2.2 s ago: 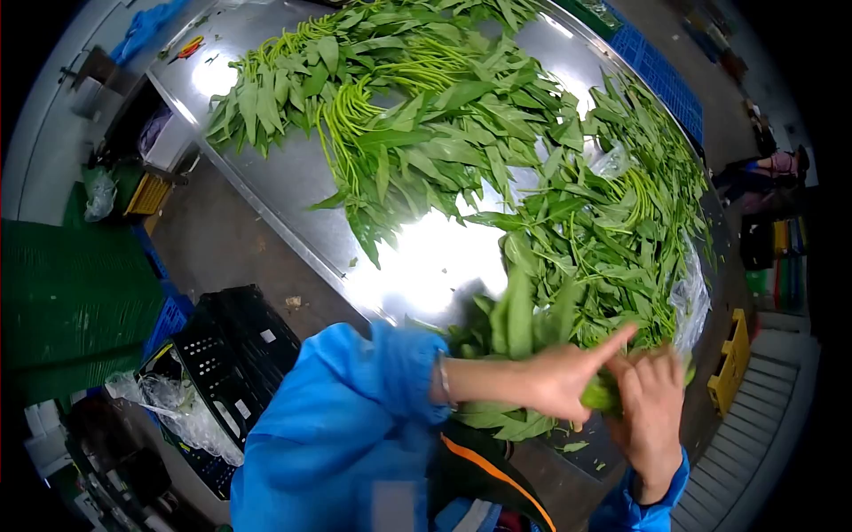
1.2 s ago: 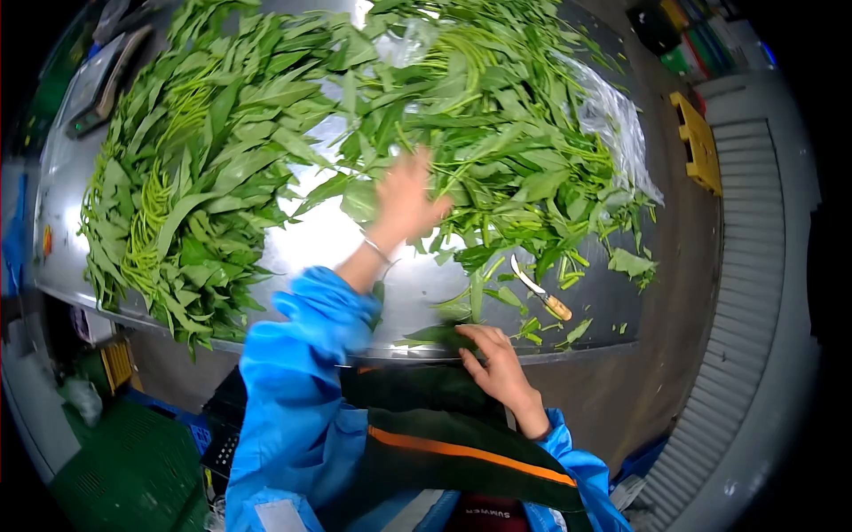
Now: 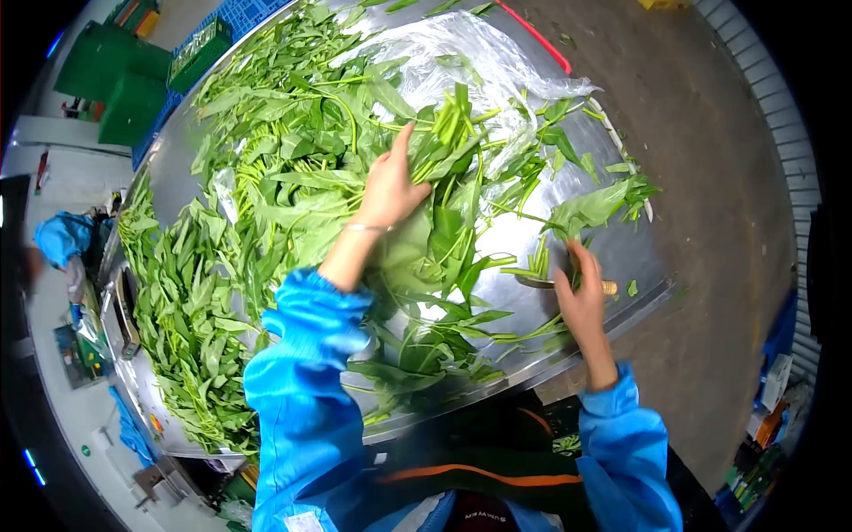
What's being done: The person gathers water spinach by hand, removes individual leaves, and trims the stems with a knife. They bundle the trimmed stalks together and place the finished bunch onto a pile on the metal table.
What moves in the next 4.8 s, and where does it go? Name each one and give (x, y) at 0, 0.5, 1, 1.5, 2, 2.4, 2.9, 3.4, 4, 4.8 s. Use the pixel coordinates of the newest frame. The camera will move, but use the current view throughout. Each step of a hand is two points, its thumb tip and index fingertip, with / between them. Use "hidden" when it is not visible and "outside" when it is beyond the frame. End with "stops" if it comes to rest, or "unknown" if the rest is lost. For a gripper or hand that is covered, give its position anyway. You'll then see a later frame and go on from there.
wooden-handled knife: (596, 286) (596, 286) (596, 286) (596, 286) (596, 286) (558, 298) (455, 389) (429, 363) hidden hidden
bunch of water spinach: (423, 193) (455, 228) (475, 264) (500, 321) (336, 379) (348, 407) (347, 406) (326, 426) (314, 387) (396, 352)
left hand: (425, 187)/(407, 126) (447, 168)/(437, 144) (456, 159)/(452, 145) (323, 205)/(334, 164) (336, 396)/(300, 340) (347, 404)/(348, 369) (350, 385)/(349, 364) (325, 403)/(316, 370) (263, 389)/(282, 334) (285, 367)/(270, 325)
right hand: (556, 274)/(571, 242) (509, 189)/(499, 183) (515, 252)/(509, 228) (552, 272)/(551, 255) (487, 386)/(482, 344) (560, 308)/(559, 297) (448, 395)/(446, 369) (438, 388)/(448, 374) (381, 384)/(374, 336) (471, 385)/(431, 338)

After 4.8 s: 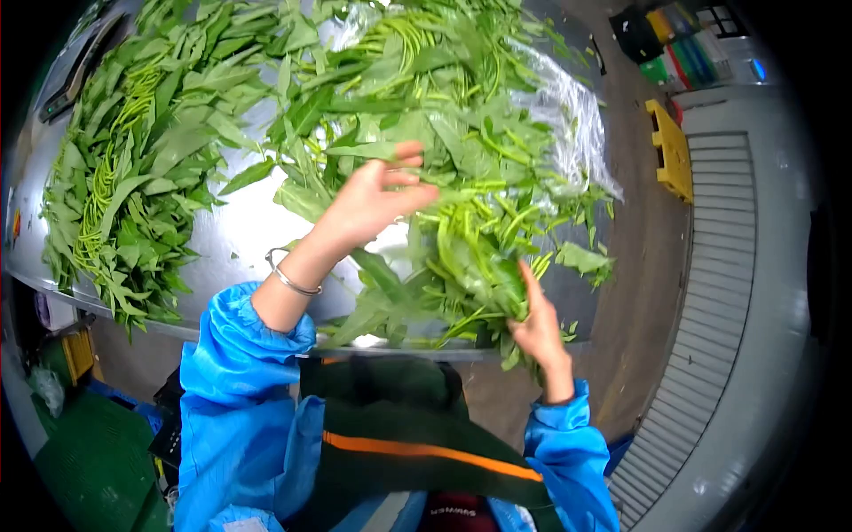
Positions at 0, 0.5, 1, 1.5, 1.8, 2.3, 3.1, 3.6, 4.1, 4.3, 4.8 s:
bunch of water spinach: (479, 259) (526, 276) (533, 347) (554, 311) (553, 304) (558, 315) (547, 310) (535, 308) (433, 252) (435, 254) (413, 234)
left hand: (432, 198)/(416, 150) (521, 277)/(535, 219) (532, 335)/(572, 287) (523, 212)/(526, 190) (544, 252)/(555, 216) (554, 237)/(559, 227) (555, 230)/(568, 201) (351, 120)/(346, 86) (422, 326)/(430, 312) (425, 325)/(434, 312) (425, 303)/(421, 291)
right hand: (514, 319)/(522, 263) (541, 328)/(557, 274) (560, 369)/(576, 323) (554, 356)/(556, 306) (550, 359)/(556, 299) (560, 368)/(549, 311) (544, 360)/(551, 313) (567, 353)/(568, 302) (506, 295)/(544, 255) (433, 346)/(430, 349) (420, 322)/(434, 313)

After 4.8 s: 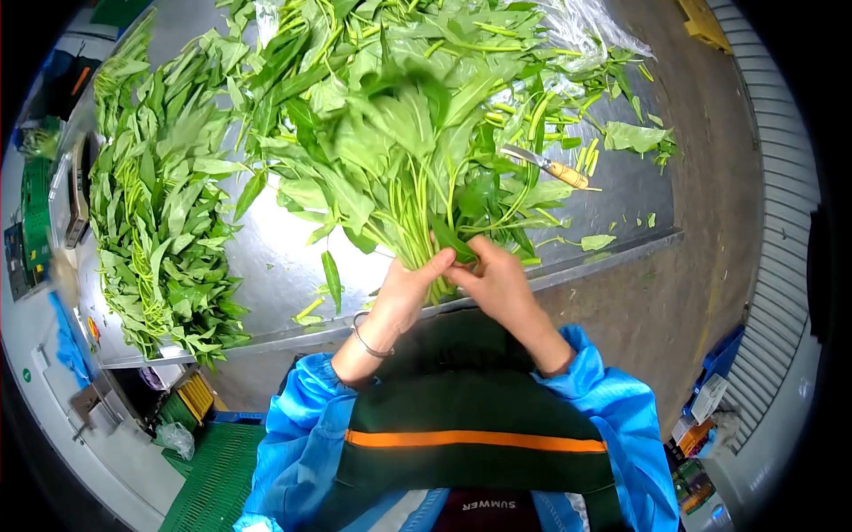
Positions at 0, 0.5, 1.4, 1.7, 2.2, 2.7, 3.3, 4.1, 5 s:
bunch of water spinach: (406, 180) (362, 168) (394, 180) (383, 167) (420, 161) (420, 165) (422, 165) (412, 167) (391, 126)
single water spinach stalk: hidden hidden hidden hidden hidden hidden hidden (509, 289) (616, 223)
left hand: (445, 249)/(443, 235) (431, 239)/(416, 207) (454, 259)/(451, 242) (447, 239)/(441, 227) (479, 273)/(460, 219) (474, 270)/(468, 227) (482, 274)/(454, 221) (450, 222)/(465, 225) (464, 225)/(461, 166)
right hand: (447, 272)/(463, 256) (554, 229)/(552, 211) (469, 288)/(464, 274) (475, 324)/(466, 321) (438, 224)/(445, 209) (469, 213)/(485, 185) (445, 238)/(434, 200) (535, 285)/(535, 285) (623, 268)/(651, 234)

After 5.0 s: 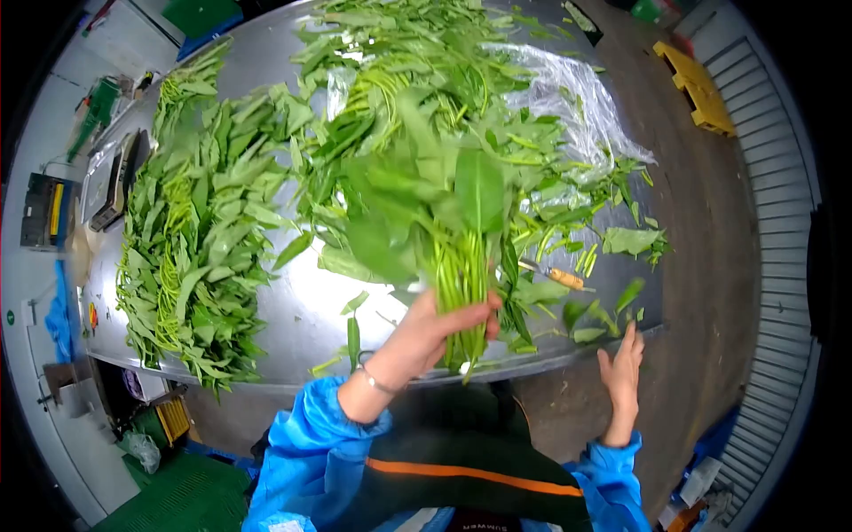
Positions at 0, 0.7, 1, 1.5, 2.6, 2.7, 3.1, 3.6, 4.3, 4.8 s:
bunch of water spinach: (446, 233) (461, 237) (564, 219) (519, 274) (270, 309) (247, 224) (190, 111) (210, 109) hidden hidden
single water spinach stalk: (606, 317) (624, 307) (624, 307) (624, 307) hidden hidden hidden hidden hidden hidden
left hand: (487, 310)/(488, 268) (479, 294)/(481, 286) (507, 325)/(510, 292) (433, 242)/(486, 246) (312, 298)/(249, 223) (223, 194)/(228, 169) (177, 128)/(170, 125) (359, 230)/(342, 180) (521, 293)/(526, 258) (395, 127)/(377, 111)
right hand: (607, 354)/(633, 324) (479, 345)/(483, 312) (521, 300)/(504, 284) (530, 363)/(516, 343) (270, 319)/(220, 279) (238, 282)/(185, 231) (411, 257)/(406, 237) (453, 173)/(476, 133) (609, 293)/(611, 283) (582, 192)/(584, 174)

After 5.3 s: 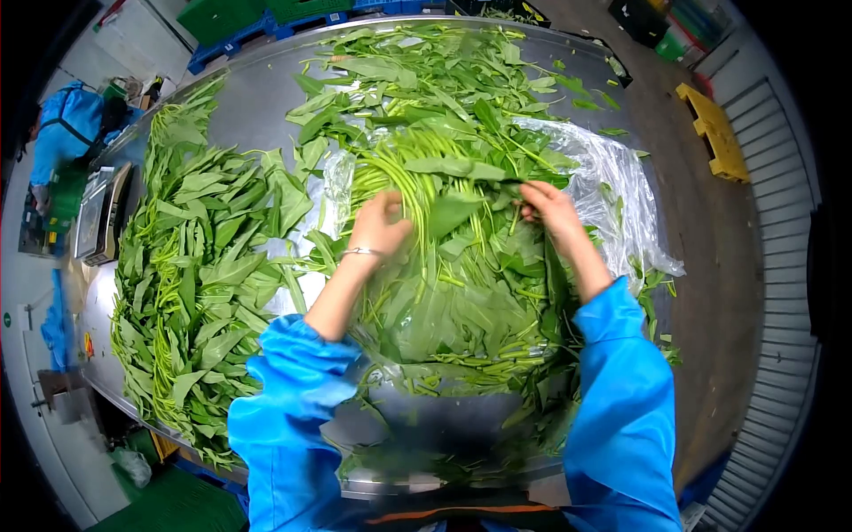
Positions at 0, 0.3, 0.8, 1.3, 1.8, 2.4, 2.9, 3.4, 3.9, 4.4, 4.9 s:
wooden-handled knife: (578, 400) (578, 400) (578, 400) (578, 400) (578, 400) hidden hidden (610, 400) (480, 411) (536, 411) hidden
bunch of water spinach: (426, 219) (438, 212) (401, 213) (479, 368) (324, 446) (408, 443) (416, 440) (419, 442) (433, 458) (403, 456) (372, 400)
left hand: (411, 222)/(394, 199) (444, 195)/(385, 173) (432, 207)/(411, 180) (508, 477)/(460, 382) outside/(379, 508) (447, 489)/(472, 441) (438, 456)/(459, 436) (439, 451)/(461, 444) (472, 472)/(485, 468) (462, 517)/(472, 484) outside/(418, 501)
right hand: (521, 193)/(518, 184) (487, 190)/(491, 182) (446, 287)/(453, 235) (438, 512)/(441, 433) (597, 449)/(596, 439) (635, 410)/(638, 392) (624, 433)/(636, 412) (619, 474)/(615, 465) (527, 481)/(534, 468) (550, 482)/(549, 478) (547, 480)/(591, 441)

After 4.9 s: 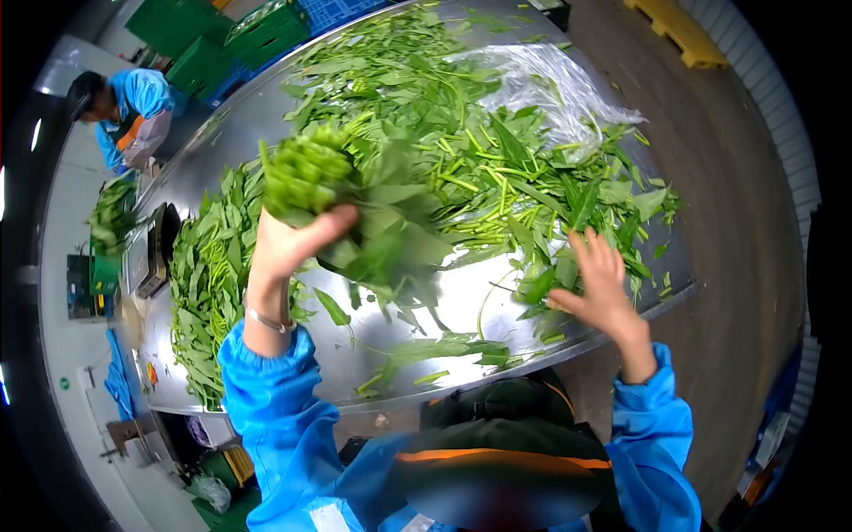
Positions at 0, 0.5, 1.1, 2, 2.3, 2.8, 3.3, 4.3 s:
bunch of water spinach: (353, 206) (407, 266) (456, 220) (484, 277) (477, 297) (516, 294) (525, 305) (562, 279)
left hand: (348, 220)/(347, 173) (352, 202)/(373, 166) (447, 252)/(415, 232) (331, 269)/(327, 258) (392, 287)/(393, 265) (313, 245)/(314, 229) (264, 242)/(270, 218) (423, 289)/(407, 241)
right hand: (558, 295)/(575, 233) (468, 337)/(438, 241) (488, 281)/(486, 233) (565, 286)/(501, 246) (552, 293)/(498, 261) (562, 325)/(551, 253) (568, 337)/(567, 273) (576, 372)/(562, 333)

